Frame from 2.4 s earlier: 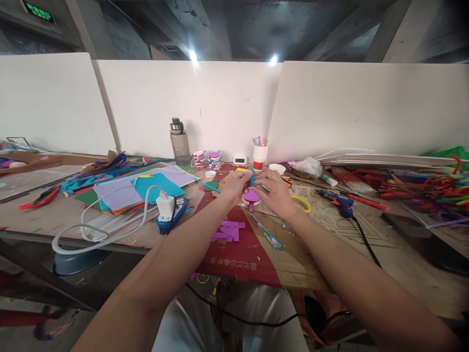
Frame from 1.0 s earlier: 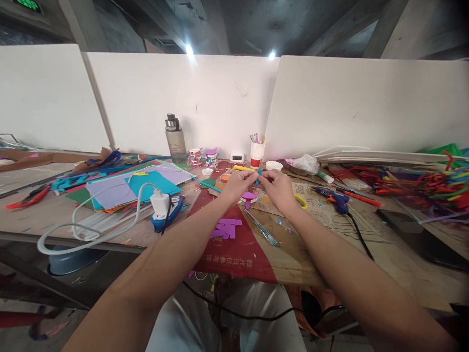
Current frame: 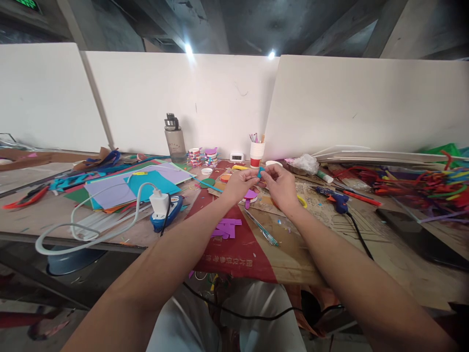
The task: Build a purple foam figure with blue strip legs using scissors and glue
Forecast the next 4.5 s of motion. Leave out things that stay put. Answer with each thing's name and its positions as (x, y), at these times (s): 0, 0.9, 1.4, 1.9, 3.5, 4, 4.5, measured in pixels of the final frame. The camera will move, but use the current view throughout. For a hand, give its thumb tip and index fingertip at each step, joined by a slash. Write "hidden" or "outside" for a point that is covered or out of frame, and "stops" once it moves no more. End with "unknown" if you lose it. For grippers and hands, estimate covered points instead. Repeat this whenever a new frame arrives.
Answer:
small blue foam strip: (260, 173) (260, 177) (255, 174) (253, 170) (238, 173) stops
scissors with red and yellow handles: (298, 198) (298, 198) (298, 198) (298, 198) hidden (273, 179) (274, 185)
left hand: (265, 180)/(266, 174) (262, 180)/(262, 179) (258, 172)/(251, 176) (258, 171)/(253, 174) (245, 175)/(241, 177) (244, 178)/(239, 179) (241, 178)/(238, 179)

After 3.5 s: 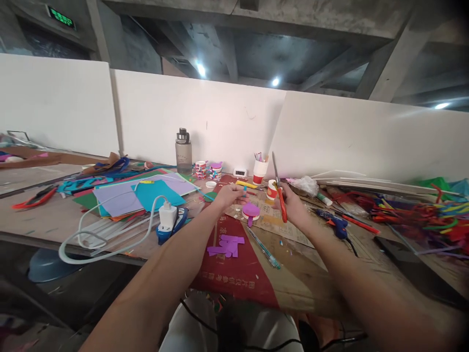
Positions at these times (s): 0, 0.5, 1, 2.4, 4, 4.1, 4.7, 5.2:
scissors with red and yellow handles: hidden (280, 203) (279, 208) (276, 209) (291, 200) (287, 202) (281, 205) (275, 208)

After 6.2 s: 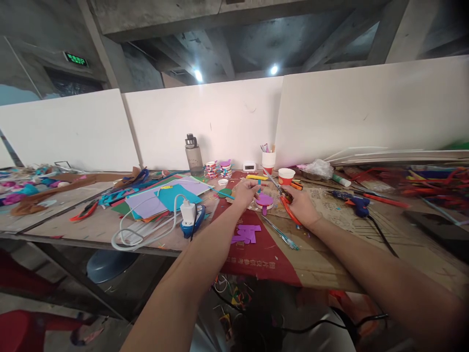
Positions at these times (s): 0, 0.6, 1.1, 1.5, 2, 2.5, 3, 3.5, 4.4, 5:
small blue foam strip: (259, 183) (261, 184) (262, 184) (262, 184) (261, 181) (260, 181) (260, 181) (263, 184) (267, 184) (274, 189)
left hand: (261, 186)/(261, 189) (263, 186)/(263, 190) (262, 187)/(264, 191) (262, 186)/(264, 189) (262, 184)/(263, 187) (263, 183)/(263, 187) (263, 183)/(262, 187) (263, 186)/(265, 189) (267, 188)/(268, 191) (272, 193)/(272, 196)

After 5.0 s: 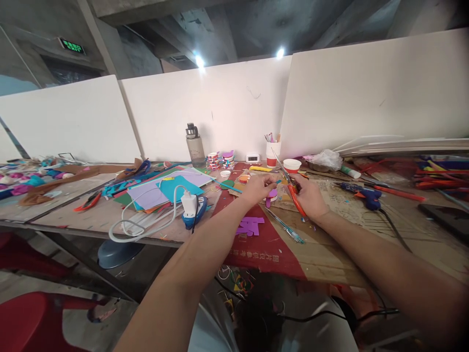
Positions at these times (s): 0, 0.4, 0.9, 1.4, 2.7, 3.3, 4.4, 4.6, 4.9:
small blue foam strip: (278, 181) (276, 179) (267, 176) (267, 176) (282, 187) (284, 194) (279, 180) stops
scissors with red and yellow handles: (290, 185) (290, 185) (287, 186) (285, 187) (297, 174) (293, 179) (293, 178) stops
left hand: (276, 185)/(275, 187) (273, 181)/(273, 184) (266, 180)/(266, 184) (267, 179)/(267, 183) (288, 188)/(285, 189) (287, 193)/(285, 194) (283, 185)/(279, 189) (286, 184)/(280, 188) (289, 180)/(281, 186)
right hand: (286, 187)/(283, 177) (285, 187)/(283, 177) (285, 188)/(279, 177) (284, 188)/(276, 178) (286, 179)/(287, 169) (285, 183)/(285, 171) stops

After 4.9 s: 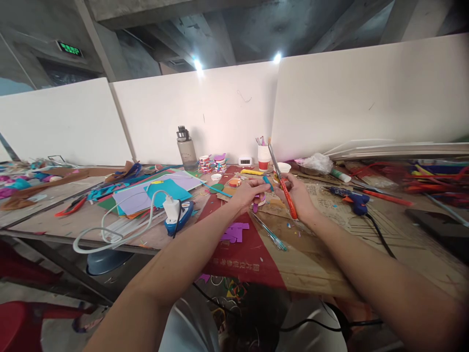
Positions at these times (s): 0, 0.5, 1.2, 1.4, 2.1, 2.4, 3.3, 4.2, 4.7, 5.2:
small blue foam strip: (267, 183) (266, 183) (272, 192) (272, 193) (272, 194) (272, 194) (271, 189) (274, 186) (271, 183) (274, 186)
left hand: (274, 186)/(267, 191) (274, 185)/(263, 192) (278, 196)/(270, 200) (277, 197)/(270, 200) (278, 192)/(278, 195) (279, 190)/(277, 197) (276, 190)/(274, 195) (280, 193)/(276, 194) (274, 188)/(268, 193) (275, 194)/(270, 196)

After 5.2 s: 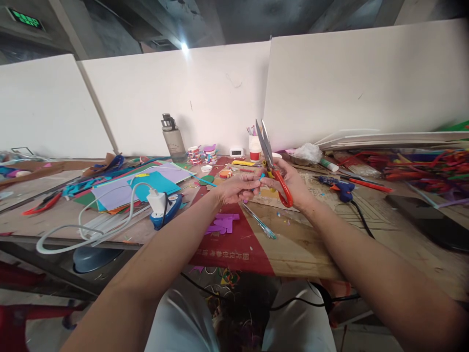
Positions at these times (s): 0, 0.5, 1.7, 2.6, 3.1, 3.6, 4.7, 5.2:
small blue foam strip: (263, 176) (263, 174) (257, 170) (256, 170) stops
scissors with red and yellow handles: (272, 168) (280, 165) (275, 186) (278, 189) stops
left hand: (264, 184)/(260, 187) (264, 179)/(260, 186) (261, 177)/(254, 183) (259, 175)/(254, 182) (258, 172)/(253, 178) stops
right hand: (261, 182)/(262, 165) (263, 173)/(270, 159) (277, 189)/(274, 178) (280, 187)/(277, 190) (290, 174)/(287, 178) (283, 191)/(277, 192) (278, 181)/(277, 186) (286, 179)/(290, 190)

